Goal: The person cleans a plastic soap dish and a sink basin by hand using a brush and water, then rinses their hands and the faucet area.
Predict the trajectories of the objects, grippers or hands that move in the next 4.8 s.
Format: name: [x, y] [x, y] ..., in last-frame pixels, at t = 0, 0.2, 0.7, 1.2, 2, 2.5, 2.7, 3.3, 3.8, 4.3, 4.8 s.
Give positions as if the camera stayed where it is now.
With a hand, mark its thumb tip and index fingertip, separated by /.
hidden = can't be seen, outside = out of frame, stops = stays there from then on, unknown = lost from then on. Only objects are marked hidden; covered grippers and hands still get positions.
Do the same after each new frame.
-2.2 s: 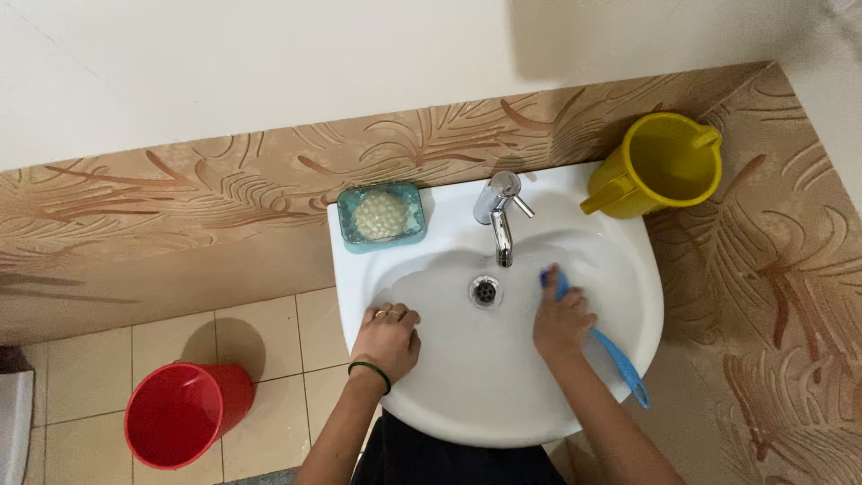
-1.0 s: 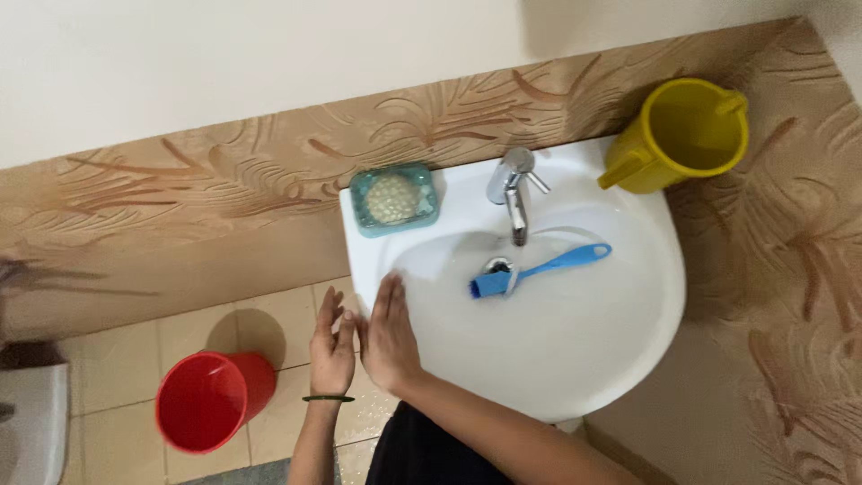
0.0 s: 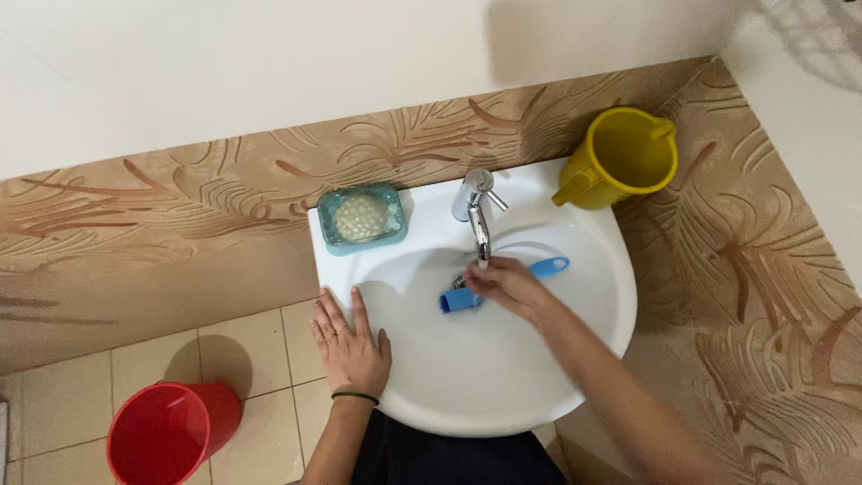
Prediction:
blue scrub brush: [504, 284] [504, 284] [553, 346] [466, 327] [582, 285] [547, 289] [517, 298] [493, 323] [624, 261] [552, 304] [552, 288]
left hand: [379, 333]/[349, 287] [376, 336]/[372, 294] [499, 268]/[504, 268] [458, 284]/[451, 293] [484, 271]/[478, 277] [467, 272]/[472, 277] [456, 271]/[461, 274] [422, 264]/[428, 268] [445, 274]/[452, 276] [488, 271]/[484, 281] [423, 277]/[420, 280]
right hand: [477, 268]/[472, 273] [451, 257]/[447, 269] [510, 326]/[500, 311] [467, 318]/[455, 294] [517, 281]/[524, 260] [489, 293]/[493, 272] [459, 311]/[473, 285] [437, 315]/[450, 300] [595, 279]/[562, 253] [495, 292]/[507, 275] [489, 295]/[501, 277]

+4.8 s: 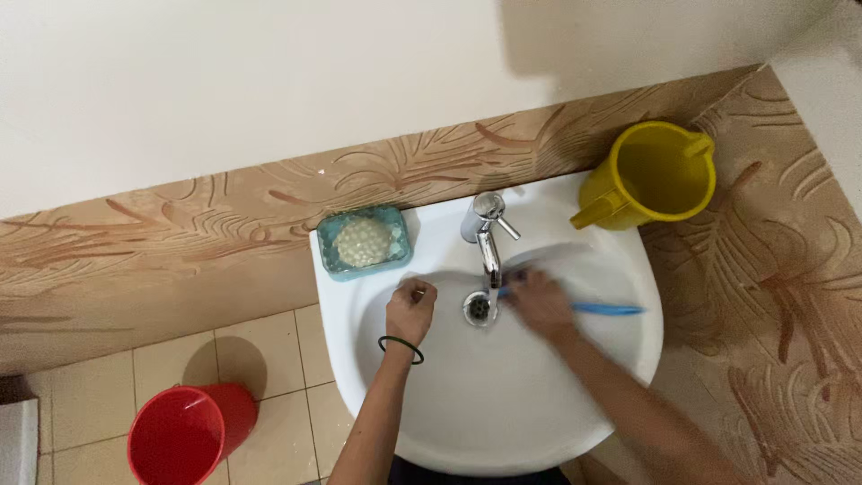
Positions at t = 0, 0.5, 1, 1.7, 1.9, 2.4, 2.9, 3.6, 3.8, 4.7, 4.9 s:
blue scrub brush: [572, 304] [507, 354] [459, 357] [484, 360] [598, 316] [531, 387] [476, 336] [489, 386] [576, 370] [535, 337] [535, 337]
left hand: [432, 290]/[430, 292] [431, 302]/[433, 300] [436, 306]/[437, 303] [428, 305]/[432, 302] [427, 307]/[431, 302] [426, 304]/[431, 301] [428, 307]/[431, 305] [521, 296]/[521, 302] [513, 271]/[516, 268] [432, 273]/[452, 325] [441, 269]/[455, 304]
right hand: [504, 305]/[519, 286] [446, 361]/[454, 339] [419, 349]/[430, 328] [426, 351]/[438, 332] [534, 287]/[555, 266] [475, 420]/[472, 386] [431, 316]/[429, 303] [446, 359]/[456, 343] [513, 345]/[531, 329] [522, 279]/[501, 279] [509, 286]/[486, 289]

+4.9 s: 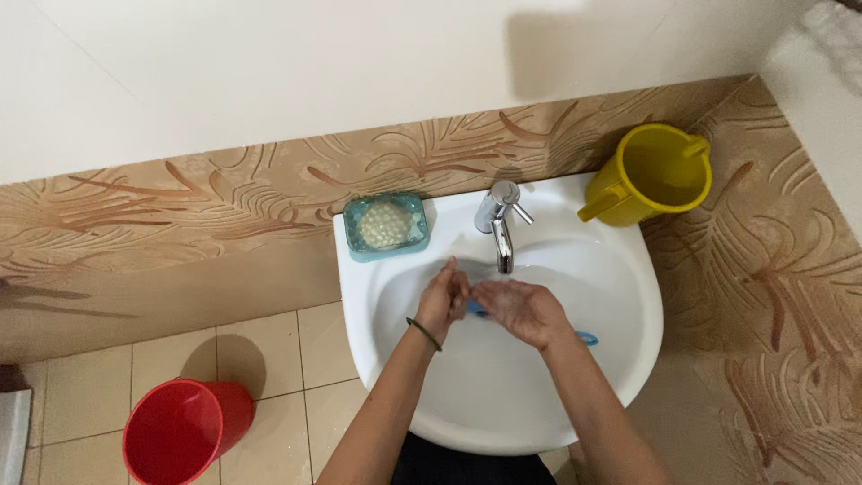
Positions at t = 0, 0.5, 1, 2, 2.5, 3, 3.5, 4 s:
blue scrub brush: [533, 323] [533, 323] [533, 323] [543, 337] [544, 346] [499, 327] [536, 360] [538, 355]
left hand: [448, 261]/[460, 294] [494, 186]/[505, 181] [488, 213]/[490, 204] [438, 304]/[444, 304] [433, 321]/[441, 320] [466, 293]/[467, 294] [501, 282]/[501, 290] [500, 291]/[499, 292]
right hand: [510, 281]/[489, 283] [560, 166]/[517, 179] [538, 281]/[521, 281] [489, 307]/[498, 287] [479, 316]/[504, 301] [486, 287]/[480, 314] [509, 306]/[503, 321] [510, 297]/[500, 319]

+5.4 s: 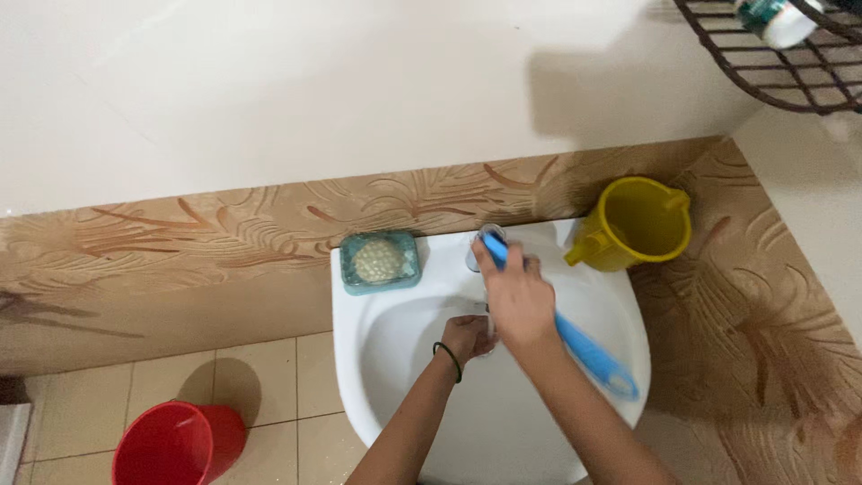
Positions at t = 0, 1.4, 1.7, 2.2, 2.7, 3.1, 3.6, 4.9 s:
blue scrub brush: [558, 321] [522, 329] [522, 329] [522, 329] [522, 329] [522, 329] [522, 329] [518, 354]
left hand: [483, 323]/[488, 324] [514, 236]/[503, 231] [502, 245]/[502, 228] [517, 257]/[496, 222] [503, 279]/[478, 218] [516, 265]/[473, 222] [502, 295]/[487, 284] [525, 260]/[483, 230]
right hand: [500, 280]/[479, 240] [524, 315]/[503, 317] [546, 237]/[510, 247] [523, 303]/[507, 313] [519, 306]/[491, 319] [526, 274]/[502, 288] [509, 315]/[495, 313] [493, 343]/[494, 354]

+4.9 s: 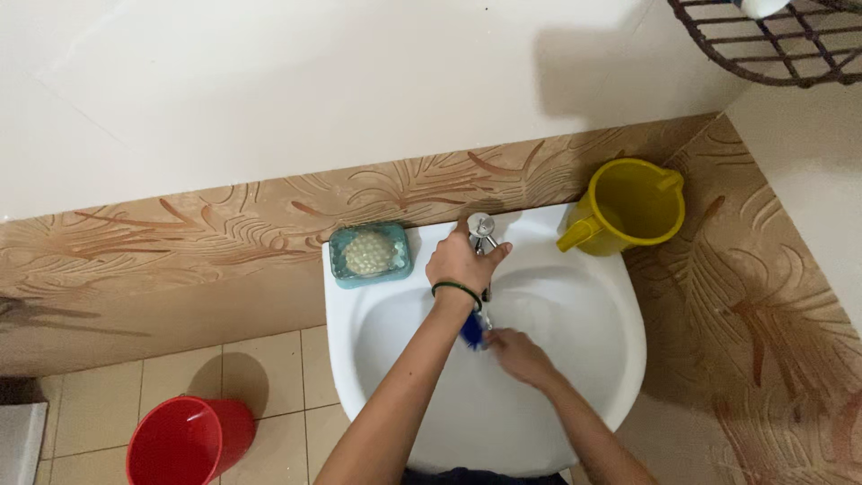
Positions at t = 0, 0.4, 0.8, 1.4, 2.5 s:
blue scrub brush: [504, 346] [526, 363] [531, 376] [520, 373] [539, 399]
left hand: [511, 251]/[469, 221] [505, 250]/[471, 230] [494, 268]/[494, 195] [520, 235]/[472, 198] [484, 253]/[456, 193]
right hand: [486, 334]/[488, 344] [504, 322]/[498, 345] [520, 339]/[522, 349] [504, 339]/[506, 348] [569, 357]/[553, 335]

